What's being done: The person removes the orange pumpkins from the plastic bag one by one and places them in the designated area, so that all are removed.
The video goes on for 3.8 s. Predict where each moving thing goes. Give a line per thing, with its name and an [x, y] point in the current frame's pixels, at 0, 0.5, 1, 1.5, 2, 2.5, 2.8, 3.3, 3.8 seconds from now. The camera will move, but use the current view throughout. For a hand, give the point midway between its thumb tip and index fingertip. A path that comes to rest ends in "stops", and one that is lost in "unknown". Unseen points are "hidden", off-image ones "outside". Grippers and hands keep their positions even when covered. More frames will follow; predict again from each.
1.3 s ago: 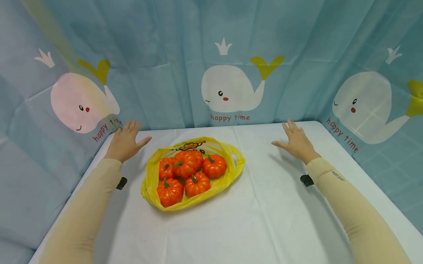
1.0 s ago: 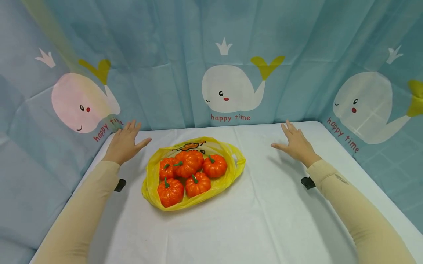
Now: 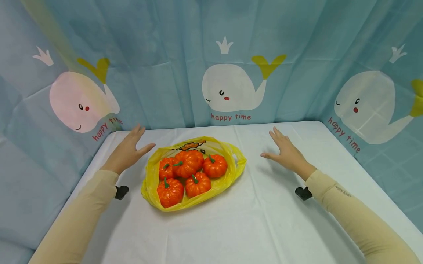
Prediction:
right hand: [263, 143] [257, 146] [248, 150] [235, 155] [221, 158] [208, 160] [198, 162] [188, 166] [182, 166]

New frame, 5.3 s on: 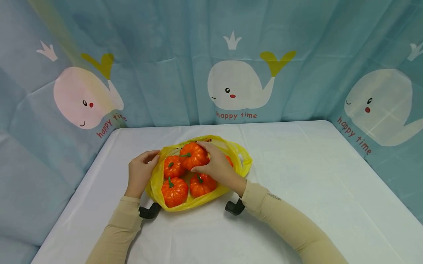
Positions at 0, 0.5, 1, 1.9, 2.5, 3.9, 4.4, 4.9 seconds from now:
small orange pumpkin: [194, 156] [211, 147] [239, 139] [267, 141] [268, 144] [266, 149] stops
right hand: [188, 156] [208, 147] [238, 139] [267, 139] [269, 142] [268, 148] [269, 140] [248, 143]

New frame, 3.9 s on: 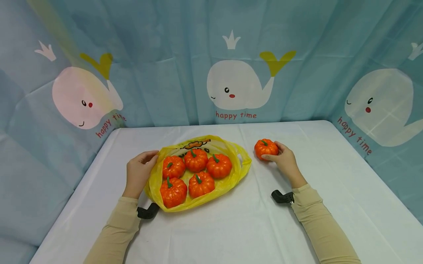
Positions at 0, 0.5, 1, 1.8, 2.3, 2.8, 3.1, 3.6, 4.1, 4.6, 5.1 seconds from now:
small orange pumpkin: [219, 166] [219, 166] [219, 166] [219, 166] [218, 165] [218, 166] [217, 165] [217, 163] [217, 156] [238, 147] [265, 146]
right hand: [267, 148] [269, 140] [247, 143] [210, 161] [211, 161] [212, 164] [212, 163] [211, 162] [211, 156] [235, 146] [263, 142]

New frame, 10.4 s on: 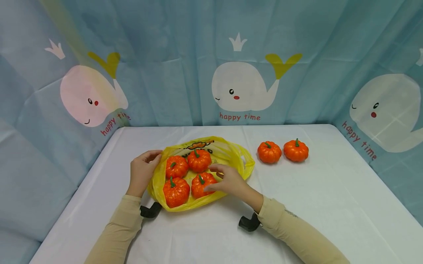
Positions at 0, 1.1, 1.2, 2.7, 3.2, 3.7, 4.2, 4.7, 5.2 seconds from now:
small orange pumpkin: [204, 186] [204, 186] [204, 186] [287, 142] [315, 142] [327, 145] [326, 149] [324, 151] [322, 151]
right hand: [200, 179] [198, 185] [198, 184] [286, 139] [317, 138] [331, 141] [330, 146] [329, 148] [331, 144]

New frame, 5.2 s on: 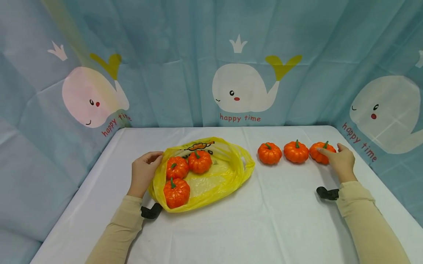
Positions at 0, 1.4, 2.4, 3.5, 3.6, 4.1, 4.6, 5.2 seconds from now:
small orange pumpkin: [200, 162] [200, 162] [199, 161] [204, 162] [206, 163] [222, 166] [245, 168] [269, 171]
right hand: [331, 146] [225, 159] [195, 161] [202, 161] [204, 162] [221, 167] [245, 169] [271, 172]

